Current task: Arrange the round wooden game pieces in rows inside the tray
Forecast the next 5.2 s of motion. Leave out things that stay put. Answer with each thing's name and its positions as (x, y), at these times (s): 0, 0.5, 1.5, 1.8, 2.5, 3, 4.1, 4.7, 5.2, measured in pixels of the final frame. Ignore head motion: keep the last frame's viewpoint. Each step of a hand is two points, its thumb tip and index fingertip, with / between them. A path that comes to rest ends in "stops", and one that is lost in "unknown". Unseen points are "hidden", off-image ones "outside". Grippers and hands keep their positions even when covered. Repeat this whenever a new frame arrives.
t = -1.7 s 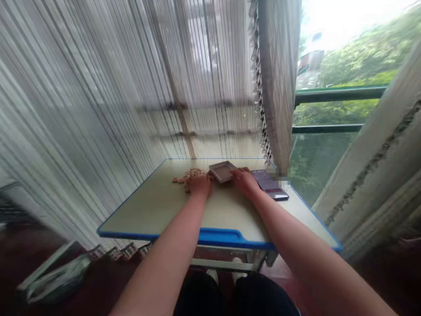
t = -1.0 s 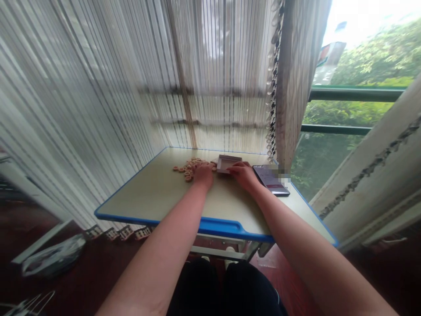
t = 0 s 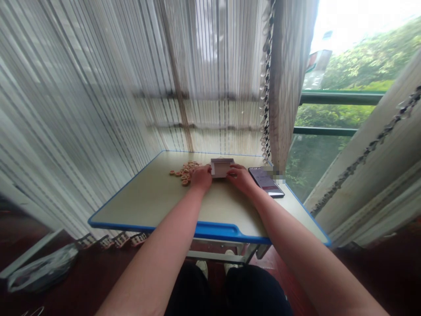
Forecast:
shallow white square tray: (222, 168) (223, 174) (213, 199) stops
brown patterned box lid: hidden (244, 167) (244, 167) (223, 164) (230, 164) stops
bunch of round wooden game pieces: (187, 172) (187, 172) (198, 171) (200, 172) (201, 173) (206, 172) stops
left hand: (209, 172)/(212, 170) (206, 167)/(208, 166) (191, 171)/(194, 166) (197, 172)/(197, 167) (187, 170)/(195, 169) (202, 177)/(207, 179) (205, 180)/(205, 177) (203, 175)/(204, 176) (201, 175)/(204, 172)
right hand: (229, 175)/(227, 174) (230, 182)/(229, 181) (218, 190)/(212, 187) (223, 173)/(219, 170) (217, 178)/(209, 174) (217, 178)/(214, 184) (214, 184)/(210, 183) (213, 183)/(210, 185) (217, 180)/(212, 176)

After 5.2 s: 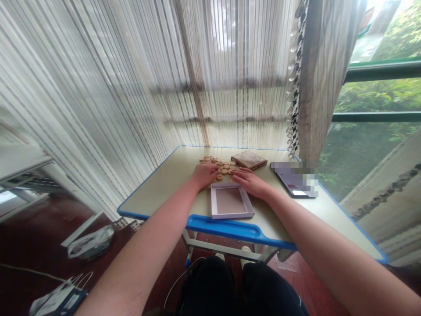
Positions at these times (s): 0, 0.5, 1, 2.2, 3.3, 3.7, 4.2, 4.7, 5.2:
left hand: (217, 172)/(220, 168) (218, 173)/(221, 173) (216, 168)/(219, 169) (224, 170)/(226, 175) (225, 170)/(224, 176) (225, 170)/(224, 176) (224, 170)/(223, 175) (219, 169)/(220, 170) (203, 166)/(208, 161)
right hand: (234, 177)/(229, 173) (235, 176)/(231, 175) (234, 176)/(230, 175) (235, 176)/(232, 170) (236, 175)/(232, 173) (236, 175)/(233, 172) (239, 171)/(235, 166) (243, 167)/(243, 159) (234, 169)/(230, 165)

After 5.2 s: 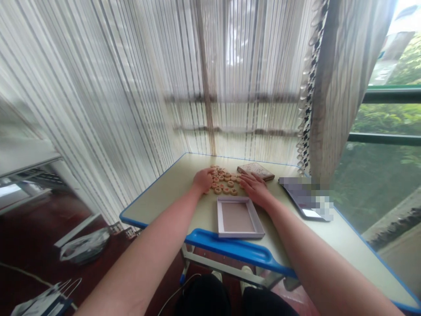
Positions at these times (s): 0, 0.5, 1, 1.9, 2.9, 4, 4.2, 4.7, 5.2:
left hand: (210, 175)/(215, 171) (211, 176)/(216, 176) (213, 176)/(218, 175) (226, 177)/(227, 181) (224, 180)/(222, 181) (227, 185)/(226, 182) (227, 184)/(224, 183) (221, 175)/(219, 178) (212, 175)/(214, 173)
right hand: (242, 181)/(238, 177) (238, 187)/(237, 185) (238, 184)/(234, 185) (241, 183)/(241, 184) (238, 182)/(235, 182) (242, 182)/(238, 178) (241, 182)/(238, 179) (238, 178)/(237, 178) (237, 179)/(236, 175)

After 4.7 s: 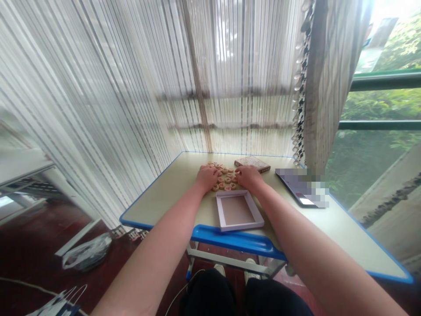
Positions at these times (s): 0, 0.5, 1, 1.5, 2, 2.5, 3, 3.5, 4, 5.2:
bunch of round wooden game pieces: (226, 178) (221, 177) stops
left hand: (218, 170)/(217, 173) (210, 171)/(211, 168) (211, 164)/(212, 165) (206, 159)/(210, 164) (204, 167)/(204, 165) (210, 166)/(208, 166) (213, 167)/(212, 166) (216, 170)/(216, 169) (212, 170)/(217, 168) (207, 166)/(211, 160)
right hand: (236, 171)/(235, 171) (235, 173)/(234, 168) (234, 173)/(235, 173) (236, 176)/(232, 177) (236, 176)/(230, 177) (240, 173)/(234, 169) (226, 178)/(222, 171) (227, 176)/(223, 173) (234, 172)/(229, 169) (224, 166)/(223, 167)

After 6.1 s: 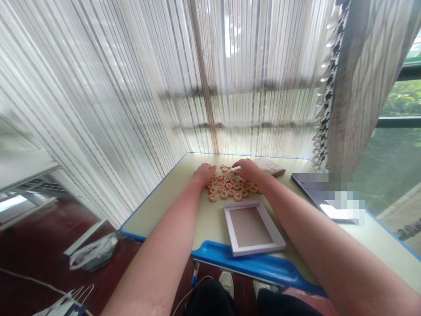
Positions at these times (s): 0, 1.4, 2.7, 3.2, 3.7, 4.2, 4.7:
bunch of round wooden game pieces: (229, 184) (227, 185) (228, 184) (238, 187) stops
round wooden game piece: hidden hidden hidden hidden hidden (258, 188) (254, 204)
left hand: (214, 166)/(215, 169) (208, 166)/(209, 165) (209, 169)/(210, 168) (209, 162)/(210, 168) (238, 180)/(234, 180) (247, 211)/(243, 207) (241, 203)/(239, 203)
right hand: (237, 170)/(233, 170) (229, 167)/(227, 165) unknown

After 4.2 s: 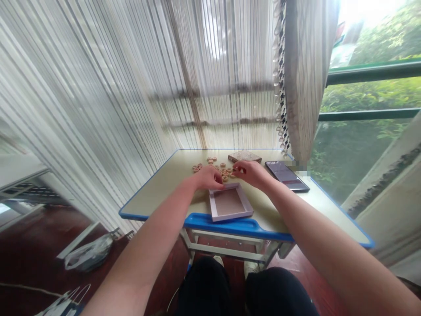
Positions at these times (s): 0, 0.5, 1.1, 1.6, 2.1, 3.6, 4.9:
round wooden game piece: (235, 171) (231, 184) stops
left hand: (225, 187)/(222, 186) (221, 183)/(220, 184) (220, 183)/(219, 183) (219, 184)/(219, 185) (213, 166)/(214, 167) (206, 165)/(208, 162) (219, 173)/(217, 170)
right hand: (235, 171)/(234, 167) (230, 191)/(231, 186) (234, 188)/(231, 187) (236, 187)/(231, 185) (234, 185)/(233, 182) (233, 173)/(231, 172) (244, 175)/(244, 172)

